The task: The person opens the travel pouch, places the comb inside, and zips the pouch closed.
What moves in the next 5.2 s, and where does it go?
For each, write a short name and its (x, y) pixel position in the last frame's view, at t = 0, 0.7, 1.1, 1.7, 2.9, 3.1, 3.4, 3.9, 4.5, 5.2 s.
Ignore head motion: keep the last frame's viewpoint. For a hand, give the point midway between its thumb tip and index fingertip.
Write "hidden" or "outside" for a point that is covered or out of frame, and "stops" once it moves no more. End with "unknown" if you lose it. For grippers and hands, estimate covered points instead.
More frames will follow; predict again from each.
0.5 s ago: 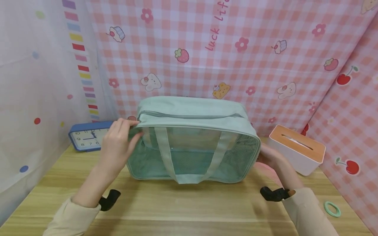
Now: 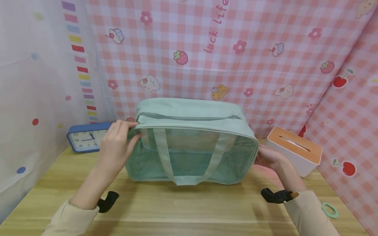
right hand: (242, 144) (252, 145) (254, 141) (255, 138) (258, 123) (257, 121) (255, 119) (250, 114) (246, 112) (233, 110)

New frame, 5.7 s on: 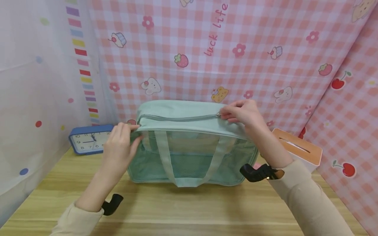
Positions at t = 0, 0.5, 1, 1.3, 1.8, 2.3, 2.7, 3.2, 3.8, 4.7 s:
left hand: (141, 131) (141, 131) (141, 132) (142, 132) (141, 132) (142, 132) (141, 132) (152, 129) (172, 122) (171, 119)
right hand: (219, 111) (199, 111) (175, 112) (168, 113) (157, 113) (143, 114) (155, 112) (237, 111) (264, 160) unknown

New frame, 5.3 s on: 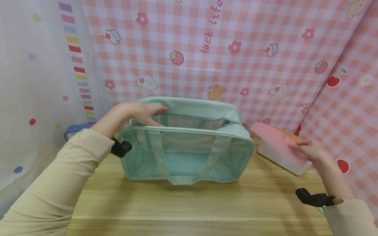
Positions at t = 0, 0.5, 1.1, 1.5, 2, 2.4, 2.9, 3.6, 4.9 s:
pink comb: (279, 142) (266, 110) (225, 111) (207, 121) (189, 137) (184, 164) stops
left hand: (167, 117) (167, 116) (166, 116) (167, 116) (167, 116) (169, 116) (156, 112) (134, 131) (135, 131)
right hand: (283, 145) (274, 113) (234, 109) (215, 113) (198, 117) (203, 118) (187, 116) (143, 115) (147, 111)

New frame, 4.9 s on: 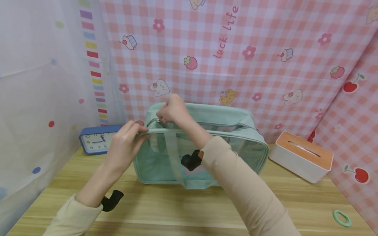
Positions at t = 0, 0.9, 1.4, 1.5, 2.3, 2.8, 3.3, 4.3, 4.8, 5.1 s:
right hand: (162, 115) (169, 113) (170, 120) (169, 116) (178, 121) (180, 109) (196, 118) (211, 117) (225, 113) (238, 113)

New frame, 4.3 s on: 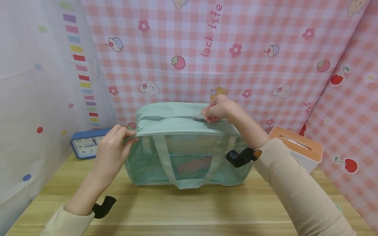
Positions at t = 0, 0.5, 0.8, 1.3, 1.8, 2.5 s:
right hand: (201, 115) (214, 111) (227, 110) (243, 114) (252, 122) (255, 135)

